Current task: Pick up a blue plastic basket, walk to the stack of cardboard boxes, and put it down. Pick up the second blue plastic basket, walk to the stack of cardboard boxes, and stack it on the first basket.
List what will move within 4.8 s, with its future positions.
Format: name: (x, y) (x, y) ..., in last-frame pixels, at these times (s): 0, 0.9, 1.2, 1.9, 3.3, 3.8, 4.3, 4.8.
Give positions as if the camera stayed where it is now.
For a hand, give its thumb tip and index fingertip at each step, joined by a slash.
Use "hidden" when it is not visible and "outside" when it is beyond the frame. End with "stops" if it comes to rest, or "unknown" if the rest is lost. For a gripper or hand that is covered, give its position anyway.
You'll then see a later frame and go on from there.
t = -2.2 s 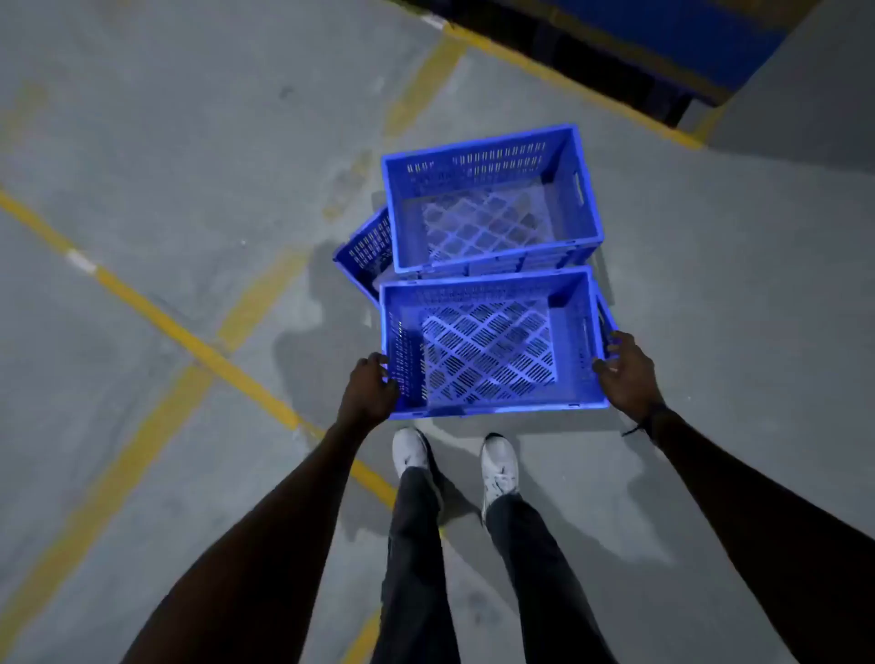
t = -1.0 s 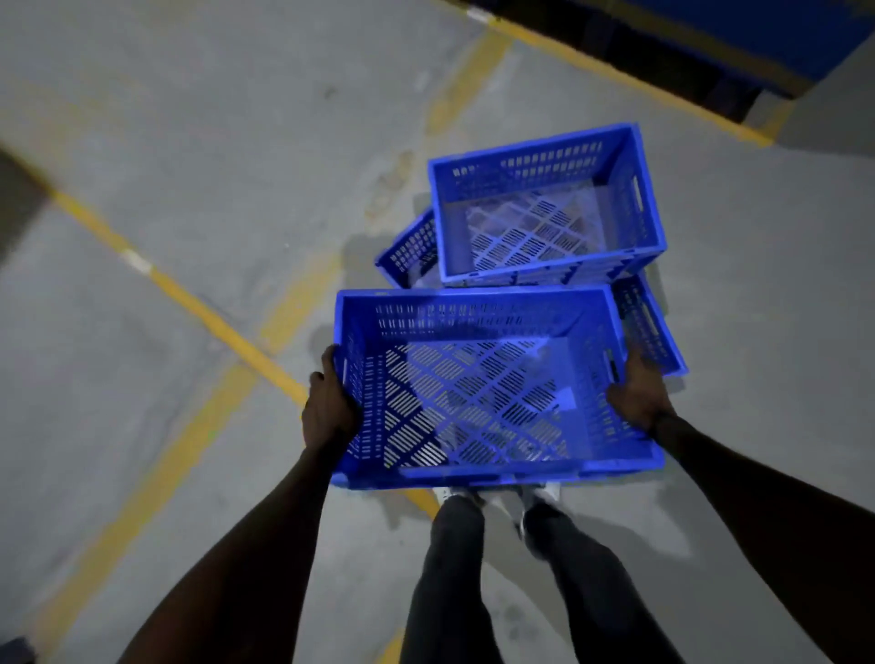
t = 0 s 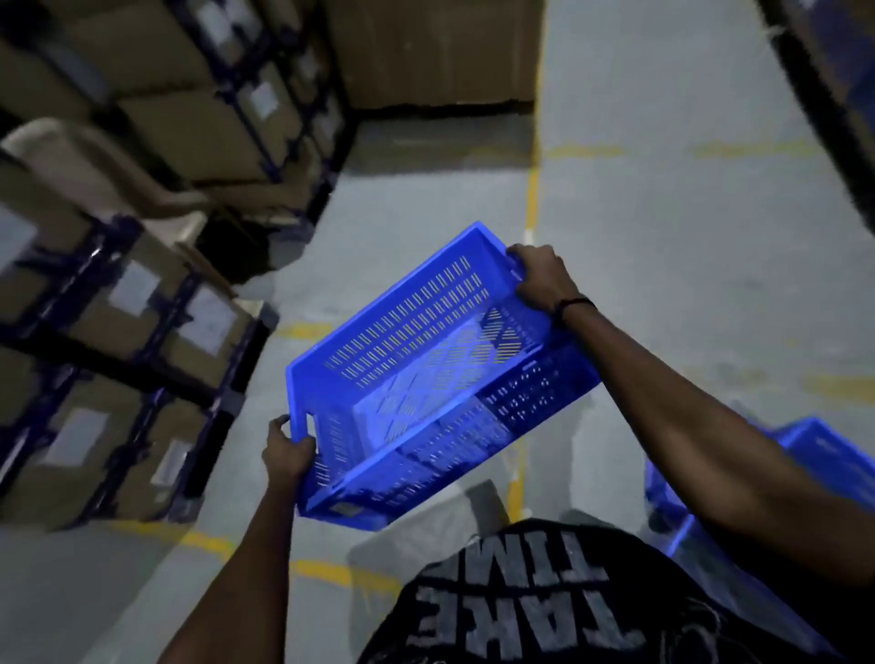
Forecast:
blue plastic basket: (435, 376) (283, 347) (270, 365) (280, 400) (273, 409) (267, 403) stops
left hand: (312, 440)/(296, 425) (226, 460)/(182, 461) (231, 464)/(197, 474) (267, 461)/(247, 470) (298, 440)/(262, 471) (233, 393)/(210, 405) (161, 281)/(139, 285) (203, 226)/(198, 217)
right hand: (520, 287)/(513, 264) (336, 255)/(310, 248) (300, 282)/(278, 279) (301, 349)/(286, 343) (309, 384)/(298, 358) (249, 329)/(250, 322) (224, 234)/(225, 230) (284, 211)/(291, 205)

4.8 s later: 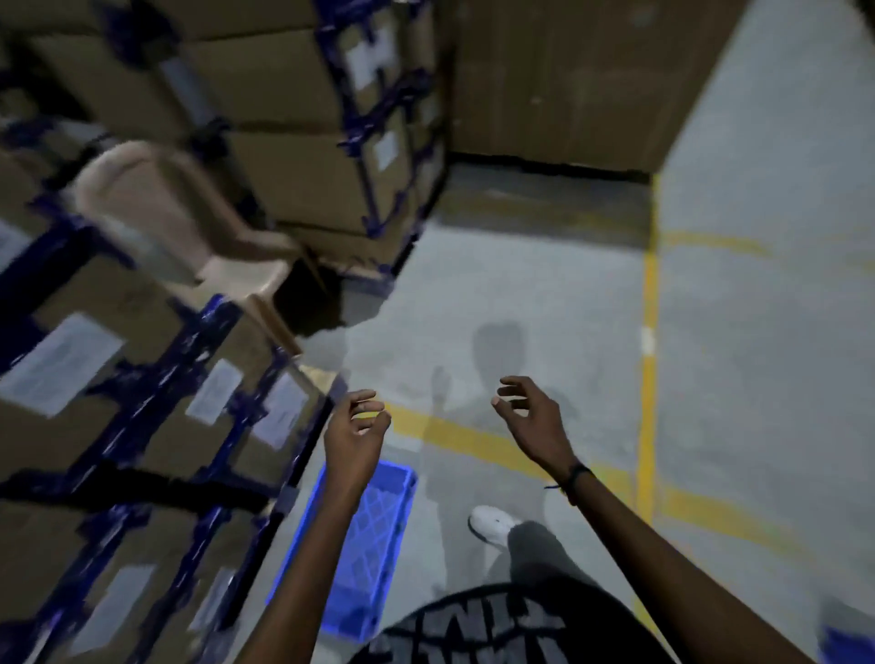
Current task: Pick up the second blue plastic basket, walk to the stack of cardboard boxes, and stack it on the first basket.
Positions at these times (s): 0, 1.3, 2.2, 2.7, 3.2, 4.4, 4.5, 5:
left hand: (385, 417)/(378, 398) outside outside outside outside outside outside outside

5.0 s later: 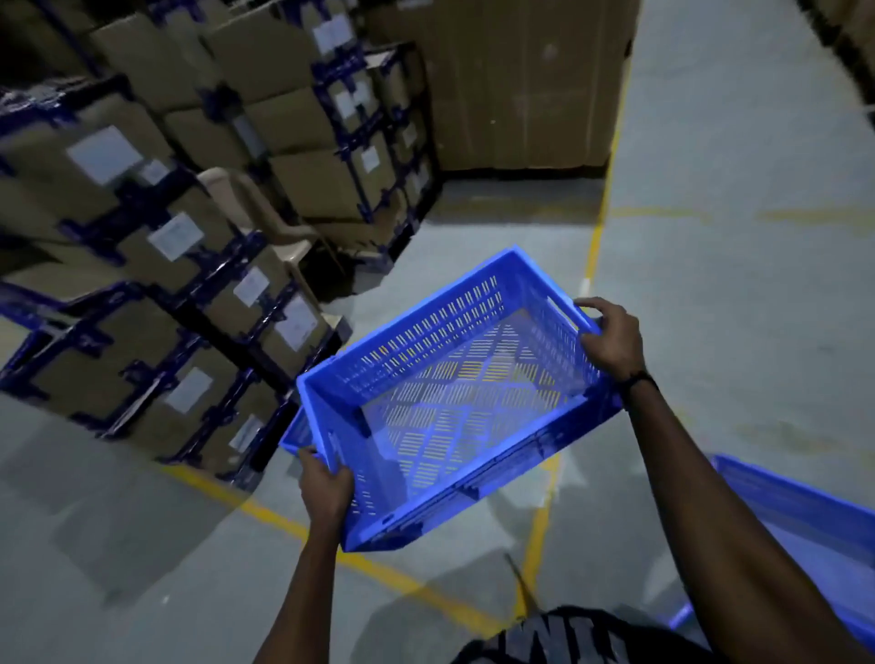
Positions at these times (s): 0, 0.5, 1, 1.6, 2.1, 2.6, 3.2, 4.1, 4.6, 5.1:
blue plastic basket: (458, 404) (383, 385) (378, 346) (341, 336) (339, 355) (338, 370) (323, 375) stops
left hand: (346, 460)/(327, 457) (267, 414)/(250, 393) (281, 385)/(262, 373) (294, 391)/(270, 389) (314, 405)/(300, 409) (325, 404)/(305, 423) (333, 406)/(290, 433) stops
right hand: (588, 345)/(575, 311) (504, 348)/(497, 327) (470, 303)/(459, 288) (397, 279)/(387, 274) (374, 309)/(366, 306) (373, 333)/(363, 329) (352, 348)/(346, 335) (349, 346)/(344, 336) (349, 345)/(345, 336) (347, 354)/(343, 338)

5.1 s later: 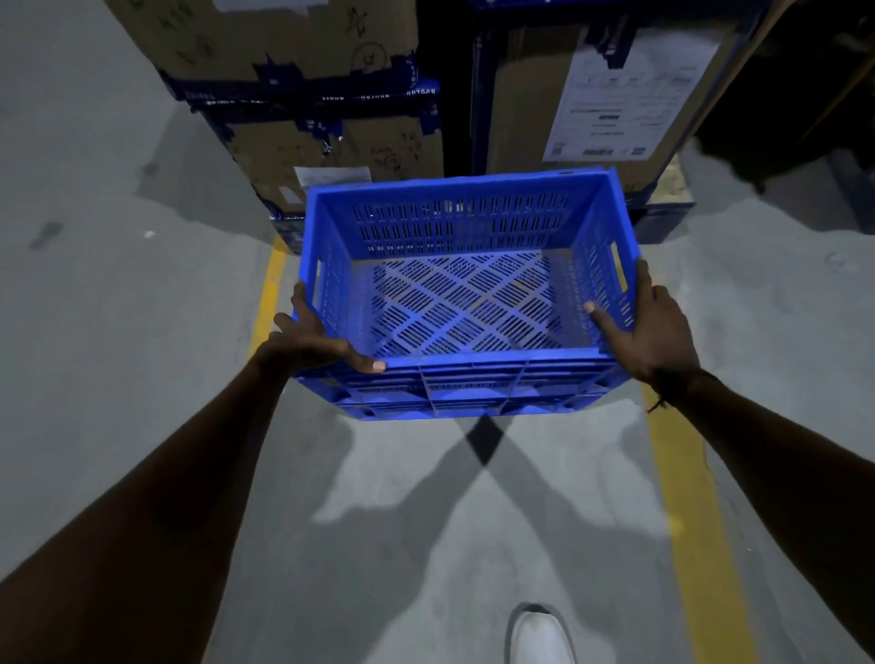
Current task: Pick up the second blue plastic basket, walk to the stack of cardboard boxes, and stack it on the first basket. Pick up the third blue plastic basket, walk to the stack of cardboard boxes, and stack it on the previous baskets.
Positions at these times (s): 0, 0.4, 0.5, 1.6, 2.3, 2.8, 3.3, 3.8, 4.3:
blue plastic basket: (465, 290) (466, 287) (466, 286) (463, 286) (465, 279) (465, 276) (483, 278) stops
left hand: (387, 360)/(301, 283) (386, 356)/(294, 274) (388, 355)/(295, 273) (387, 355)/(294, 281) (387, 351)/(290, 278) (377, 355)/(317, 326) unknown
right hand: (591, 305)/(642, 259) (574, 333)/(643, 245) (580, 344)/(646, 241) (582, 353)/(611, 281) (577, 333)/(615, 262) (584, 348)/(639, 302) unknown

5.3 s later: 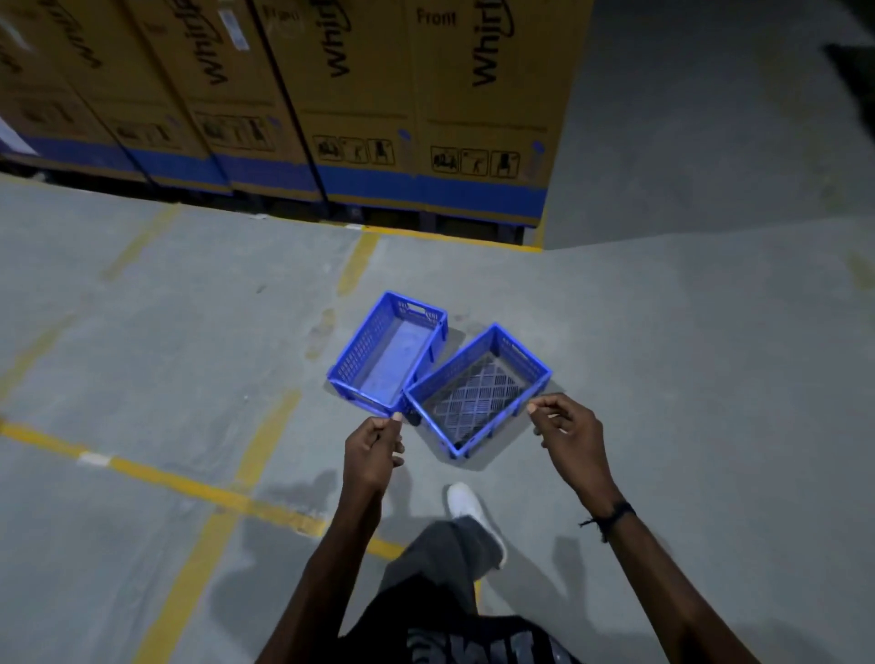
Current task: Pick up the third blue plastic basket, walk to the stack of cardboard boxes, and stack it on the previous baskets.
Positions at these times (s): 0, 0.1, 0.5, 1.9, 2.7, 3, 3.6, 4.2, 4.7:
blue plastic basket with dirty base: (477, 392) (477, 392) (477, 392) (482, 383) (446, 353) (416, 385) (278, 530) (124, 663) outside
left hand: (399, 416)/(400, 438) (401, 396)/(408, 418) (422, 375)/(425, 382) (441, 418)/(424, 411) (388, 417)/(346, 406) (387, 520)/(337, 531) outside outside outside
right hand: (531, 410)/(528, 412) (533, 378)/(529, 379) (525, 327)/(522, 322) (522, 355)/(522, 338) (487, 288)/(466, 280) (405, 280)/(379, 272) (236, 377)/(188, 387) (90, 495)/(43, 518) outside

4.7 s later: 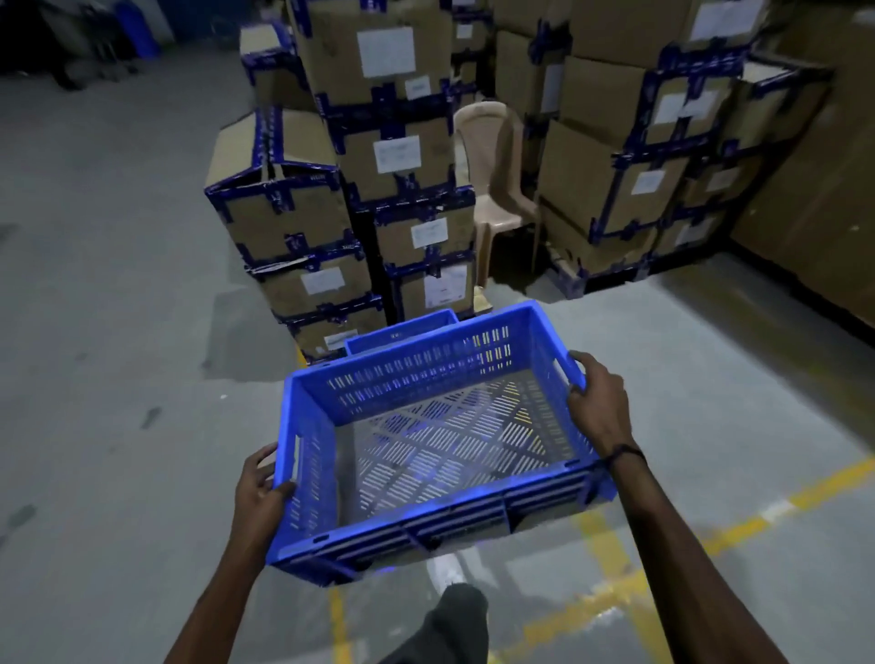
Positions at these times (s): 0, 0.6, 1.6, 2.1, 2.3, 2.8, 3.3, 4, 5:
blue plastic basket with dirty base: (440, 445) (445, 346) (431, 329) (415, 323) (412, 320) (408, 321) (406, 321) (408, 326) (411, 329)
left hand: (291, 493)/(281, 452) (335, 387)/(328, 361) (372, 365)/(361, 352) (360, 361)/(346, 345) (357, 354)/(344, 339) (353, 353)/(342, 339) (356, 352)/(343, 337) (352, 350)/(340, 336) (374, 355)/(348, 348)
right hand: (579, 393)/(572, 356) (533, 301)/(526, 283) (488, 314)/(483, 299) (467, 298)/(466, 289) (465, 299)/(465, 289) (459, 302)/(460, 291) (458, 303)/(461, 290) (462, 309)/(465, 298) (461, 320)/(468, 304)

